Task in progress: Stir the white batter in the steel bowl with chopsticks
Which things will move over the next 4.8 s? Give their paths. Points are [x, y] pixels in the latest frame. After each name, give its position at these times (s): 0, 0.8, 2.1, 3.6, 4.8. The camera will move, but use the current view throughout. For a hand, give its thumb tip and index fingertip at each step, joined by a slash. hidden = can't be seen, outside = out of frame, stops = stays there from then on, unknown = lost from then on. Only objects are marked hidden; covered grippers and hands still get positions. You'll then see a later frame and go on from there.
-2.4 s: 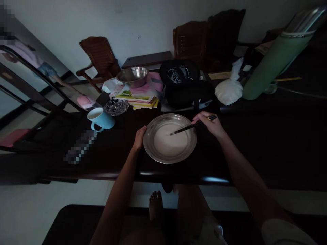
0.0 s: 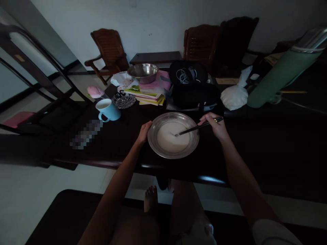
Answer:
left hand: [153, 121]/[152, 129] [153, 120]/[151, 128] [153, 121]/[150, 129] [155, 124]/[159, 123] [154, 123]/[159, 123]

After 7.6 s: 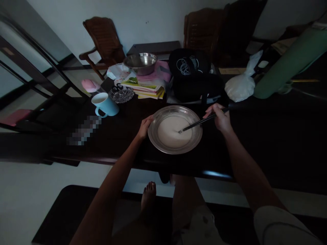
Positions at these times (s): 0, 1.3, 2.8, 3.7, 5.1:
pair of black chopsticks: [203, 120] [196, 121] [196, 122] [202, 119] [200, 119]

